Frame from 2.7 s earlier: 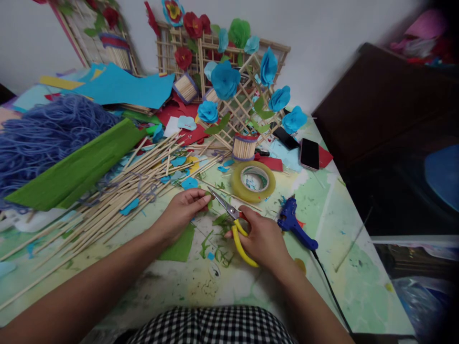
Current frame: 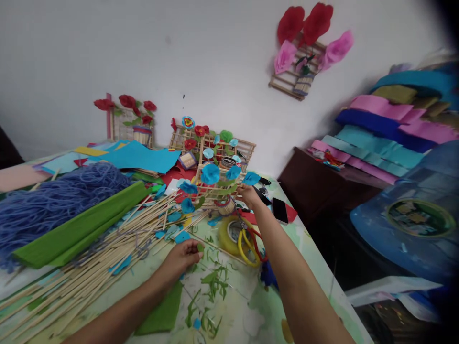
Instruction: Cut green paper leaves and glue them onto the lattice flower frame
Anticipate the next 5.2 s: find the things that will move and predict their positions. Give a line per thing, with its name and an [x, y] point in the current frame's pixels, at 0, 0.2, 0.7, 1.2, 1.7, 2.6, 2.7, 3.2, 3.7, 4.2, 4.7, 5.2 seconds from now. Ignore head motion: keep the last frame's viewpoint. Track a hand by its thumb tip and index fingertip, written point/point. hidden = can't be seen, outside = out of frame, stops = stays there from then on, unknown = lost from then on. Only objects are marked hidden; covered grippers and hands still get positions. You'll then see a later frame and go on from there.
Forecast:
stick lattice frame with blue paper flowers: [219, 191] [222, 185] [220, 179] [219, 180] [232, 179] [232, 181] [234, 180] [222, 180] [224, 180] stops
right hand: [232, 186]/[232, 188] [235, 184]/[235, 186] [231, 183]/[229, 184] [231, 188]/[232, 188] [243, 185]/[240, 186] [245, 186]/[242, 186] [246, 186]/[244, 186] [237, 184]/[234, 184] unknown

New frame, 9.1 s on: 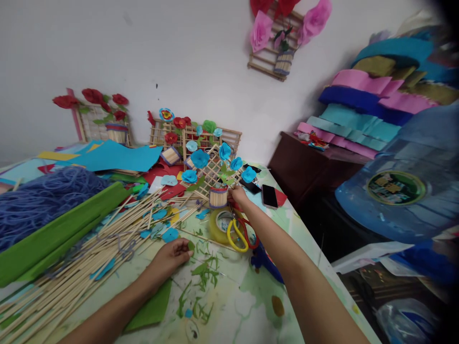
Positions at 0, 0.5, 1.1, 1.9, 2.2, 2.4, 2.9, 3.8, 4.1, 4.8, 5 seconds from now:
green paper leaf: [191, 246] [190, 247] [186, 241] [196, 256] stops
green paper leaf: [200, 269] [200, 269] [197, 268] [207, 256] [209, 258] [209, 261] [209, 260] [211, 262] [212, 259] [213, 256] [209, 260]
left hand: [196, 252]/[191, 249] [196, 252]/[189, 250] [193, 248]/[188, 247] [203, 263]/[199, 256] [203, 264]/[200, 257] [204, 267]/[200, 259] [206, 268]/[202, 256] [205, 270]/[202, 246] stops

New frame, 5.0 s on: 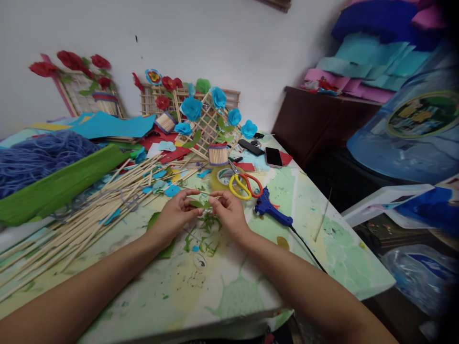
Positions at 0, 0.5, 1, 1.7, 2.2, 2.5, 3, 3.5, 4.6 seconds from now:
left hand: [206, 210]/[200, 193] [207, 210]/[202, 194] [206, 207]/[203, 194] [207, 209]/[204, 194] [207, 205]/[200, 189] [208, 208]/[200, 189] [202, 200]/[197, 190] [205, 200]/[202, 203] [197, 194]/[195, 208]
right hand: [210, 198]/[211, 198] [208, 204]/[214, 205] [207, 206]/[211, 209] [209, 208]/[210, 211] [208, 205]/[212, 204] [204, 208]/[206, 215] [212, 197]/[221, 207] [208, 202]/[216, 210] unknown

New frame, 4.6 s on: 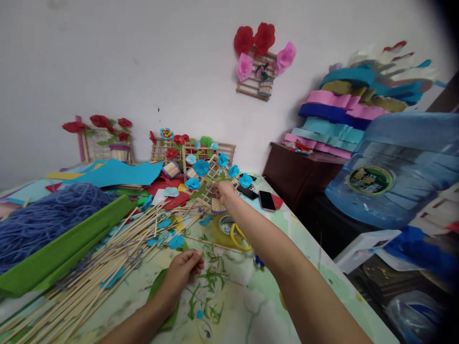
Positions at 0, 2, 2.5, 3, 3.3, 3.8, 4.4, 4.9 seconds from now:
green paper leaf: hidden hidden hidden hidden [207, 256] [209, 262] [206, 261] [165, 227]
green paper leaf: hidden hidden hidden [218, 186] [216, 239] [217, 255] [216, 258] [210, 261]
left hand: [206, 250]/[202, 264] [206, 250]/[203, 264] [206, 250]/[202, 264] [207, 249]/[202, 264] [209, 253]/[206, 254] [212, 259]/[209, 258] [207, 254]/[206, 256] [172, 228]/[168, 230]

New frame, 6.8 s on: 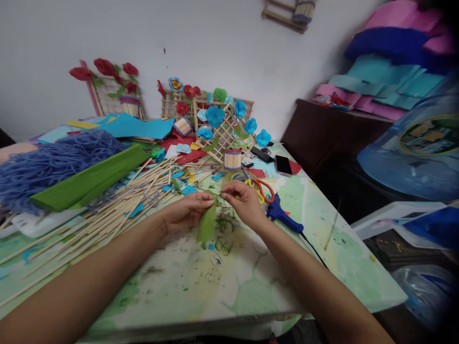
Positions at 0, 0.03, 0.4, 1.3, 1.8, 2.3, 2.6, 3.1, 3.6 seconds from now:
scissors with yellow and red handles: [260, 187] [260, 187] [260, 187] [254, 188] [253, 202] [246, 206] [249, 208] [240, 219] [240, 220]
small green crepe paper sheet: [208, 222] [209, 219] [210, 216] [208, 215] [206, 208] [223, 232] [212, 213] [209, 204] [210, 206]
left hand: [216, 203]/[218, 204] [216, 205]/[217, 203] [218, 202]/[212, 199] [219, 202]/[215, 198] [216, 195]/[211, 190] [233, 222]/[229, 217] [224, 206]/[219, 201] [218, 197]/[213, 194] [219, 198]/[215, 195]
right hand: [221, 194]/[221, 195] [224, 194]/[223, 194] [277, 196]/[277, 195] [255, 191]/[259, 186] [245, 209]/[249, 187] [229, 215]/[240, 198] [236, 215]/[244, 198] [231, 230]/[232, 206] [232, 228]/[234, 213]

